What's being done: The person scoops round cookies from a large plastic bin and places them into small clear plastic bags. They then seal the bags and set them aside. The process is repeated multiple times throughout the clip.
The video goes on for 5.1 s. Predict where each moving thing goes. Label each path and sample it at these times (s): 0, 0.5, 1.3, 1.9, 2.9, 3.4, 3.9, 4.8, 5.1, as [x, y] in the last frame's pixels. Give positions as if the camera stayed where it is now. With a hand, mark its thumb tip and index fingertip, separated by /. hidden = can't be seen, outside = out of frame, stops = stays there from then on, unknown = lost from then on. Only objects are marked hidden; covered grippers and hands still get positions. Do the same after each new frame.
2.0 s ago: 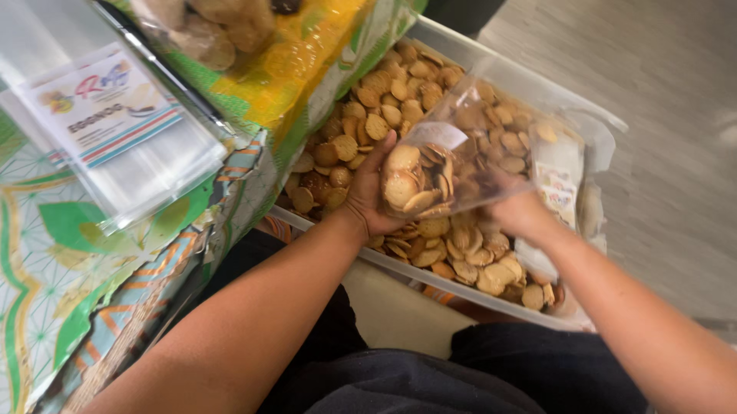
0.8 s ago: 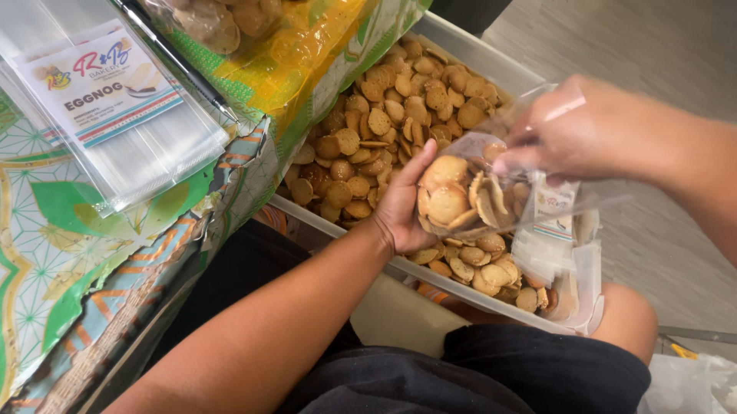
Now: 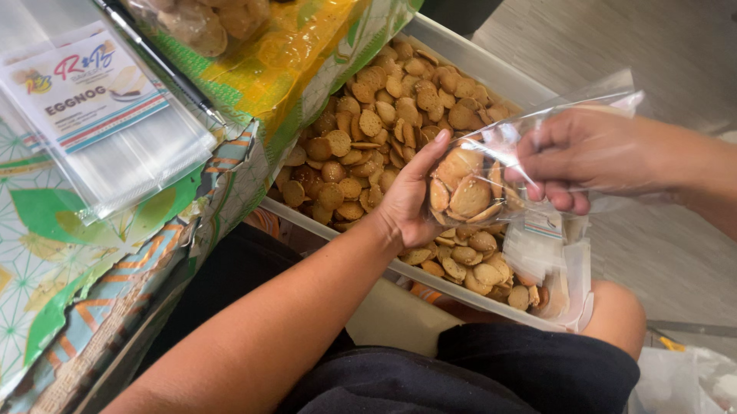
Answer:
clear plastic cookie bag: [518, 167] [521, 172] [509, 172] [510, 179] [518, 174] [518, 177] [508, 199] [534, 191] [514, 196]
left hand: [441, 131]/[487, 147] [448, 137]/[482, 151] [437, 135]/[484, 150] [439, 135]/[483, 156] [444, 137]/[489, 155] [447, 138]/[492, 155] [455, 150]/[503, 191] [467, 146]/[509, 175] [458, 152]/[498, 182]
right hand: [526, 165]/[529, 182] [505, 201]/[519, 204] [512, 166]/[499, 167] [505, 188]/[505, 181] [528, 191]/[558, 196] [526, 175]/[583, 166] [513, 206]/[521, 193] [518, 225]/[525, 223] [507, 221]/[514, 206]

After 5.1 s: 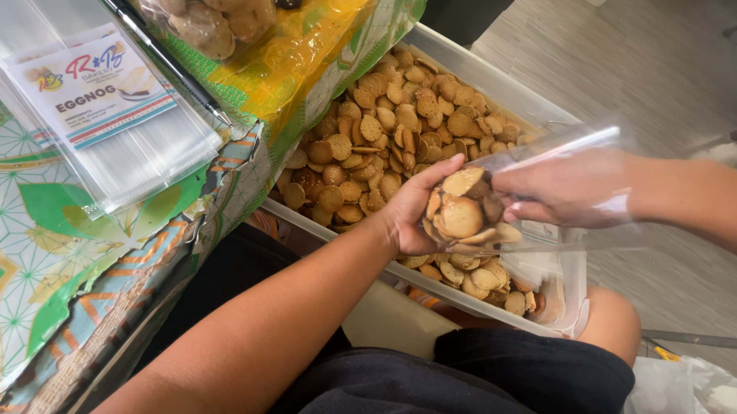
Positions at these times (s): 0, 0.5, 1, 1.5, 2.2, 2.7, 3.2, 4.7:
clear plastic cookie bag: [512, 198] [452, 151] [461, 158] [461, 158] [459, 160] [465, 176] [468, 176] [463, 207]
left hand: [458, 154]/[497, 184] [409, 131]/[463, 149] [409, 134]/[455, 150] [409, 132]/[460, 149] [403, 135]/[453, 149] [409, 143]/[454, 157] [406, 151]/[445, 158] [428, 167]/[468, 205]
right hand: [506, 223]/[513, 208] [599, 85]/[592, 80] [400, 251]/[407, 216] [464, 212]/[459, 177] [557, 94]/[538, 81] [468, 175]/[476, 164] [470, 179]/[467, 175] [436, 240]/[466, 242]

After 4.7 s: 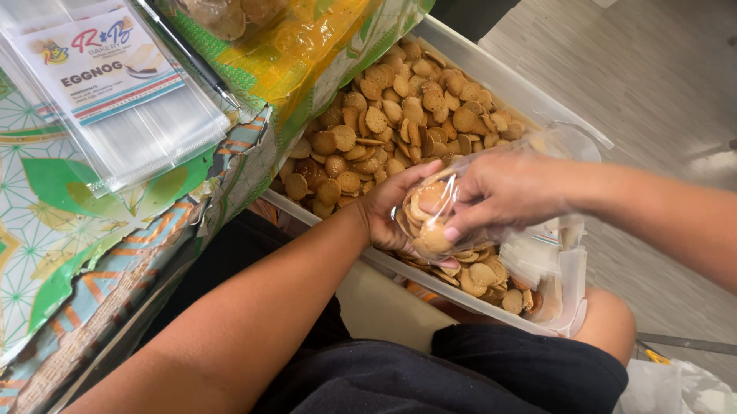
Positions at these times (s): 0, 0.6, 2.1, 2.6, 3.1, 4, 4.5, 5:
clear plastic cookie bag: [472, 201] [472, 185] [485, 136] [488, 10] outside outside stops
clear plastic cookie bag: [537, 239] [537, 239] [537, 239] [537, 239] [537, 239] [561, 210] [556, 219] [537, 260]
filled clear bag of cookies: [230, 16] [230, 16] [230, 16] outside outside stops
left hand: [439, 160]/[478, 200] [424, 151]/[468, 187] [408, 125]/[466, 150] outside [410, 58]/[377, 47] [473, 98]/[452, 69] [567, 113]/[545, 125] [537, 103]/[527, 165]
right hand: [446, 233]/[475, 236] [478, 181]/[498, 174] [604, 130]/[609, 130] [509, 61]/[528, 50] [444, 81]/[455, 70] [532, 218]/[535, 219] [589, 140]/[572, 158] [570, 146]/[540, 172]

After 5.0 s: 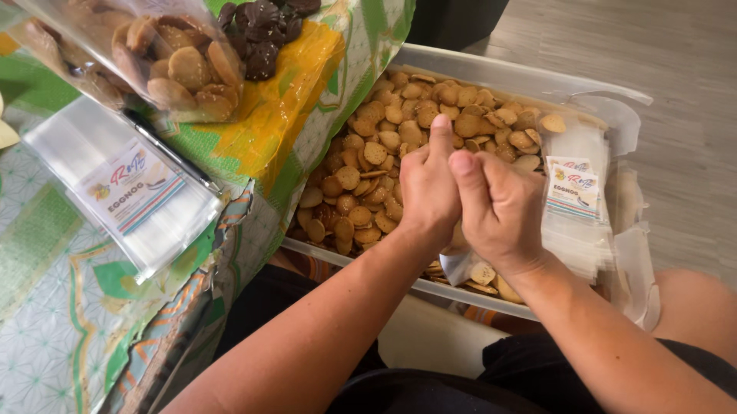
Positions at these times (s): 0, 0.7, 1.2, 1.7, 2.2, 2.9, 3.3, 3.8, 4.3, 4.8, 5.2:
clear plastic cookie bag: [463, 259] [461, 172] [463, 163] [477, 181] [505, 157] [496, 171] [496, 108] [471, 182] [475, 207] [560, 168] [580, 195]
left hand: [442, 113]/[467, 164] [462, 145]/[449, 143] [472, 153]/[464, 176] [482, 183]/[474, 189] [472, 156]/[468, 150] [471, 172]/[509, 131] [522, 152]/[571, 81] [548, 250]/[562, 216] [594, 280]/[633, 231] [470, 147]/[511, 94] [547, 145]/[542, 100]
right hand: [467, 145]/[468, 171] [504, 145]/[515, 139] [482, 197]/[477, 170] [500, 187]/[482, 184] [519, 161]/[534, 152] [529, 186]/[521, 166] [501, 178]/[502, 163] [472, 203]/[461, 187] [462, 205]/[446, 180] [494, 145]/[477, 152] [500, 134]/[474, 158]

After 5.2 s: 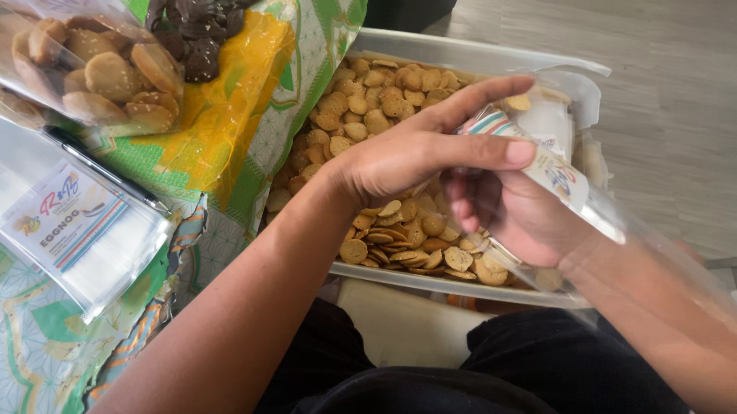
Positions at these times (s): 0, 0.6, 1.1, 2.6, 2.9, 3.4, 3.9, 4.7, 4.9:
clear plastic cookie bag: [564, 201] [565, 237] [569, 255] [435, 166] [393, 171] [380, 178] [382, 174] [403, 146] [400, 144]
handful of round cookies: hidden hidden hidden hidden hidden hidden hidden [524, 31] [488, 53]
left hand: [527, 150]/[518, 91] [559, 129]/[533, 116] [528, 169]/[506, 152] [347, 151]/[394, 158] [319, 158]/[380, 161] [321, 160]/[394, 170] [312, 163]/[382, 172] [317, 161]/[376, 164] [321, 154]/[380, 158]
right hand: [475, 134]/[448, 161] [474, 155]/[463, 195] [474, 189]/[455, 216] [580, 82]/[540, 105] [432, 123]/[434, 102] [364, 157]/[359, 119] [420, 208]/[407, 168] [499, 23]/[468, 5] [474, 78]/[440, 43]

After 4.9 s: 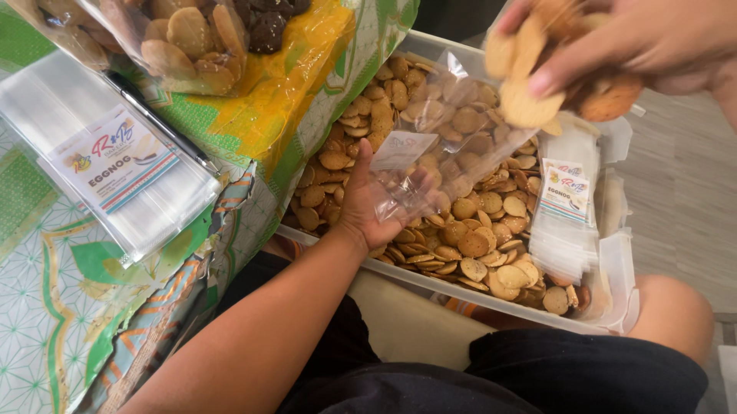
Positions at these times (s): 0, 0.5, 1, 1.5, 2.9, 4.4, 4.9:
clear plastic cookie bag: [438, 144] [446, 130] [438, 100] [432, 91] [427, 138] [438, 158] [430, 143]
handful of round cookies: [553, 67] [423, 171] [420, 136] [418, 128] [398, 178] hidden hidden
handful of round cookies: hidden hidden hidden hidden [570, 50] [414, 183] [409, 171]
left hand: [361, 141]/[412, 155] [367, 128]/[428, 138] [373, 91]/[432, 100] [373, 93]/[445, 104] [351, 133]/[407, 139] [370, 139]/[430, 150] [354, 136]/[417, 141]
right hand: [536, 88]/[504, 51] [478, 72]/[466, 54] [591, 14]/[593, 14] [428, 225]/[428, 170] [564, 37]/[530, 24] [444, 216]/[428, 183] [497, 126]/[481, 98]

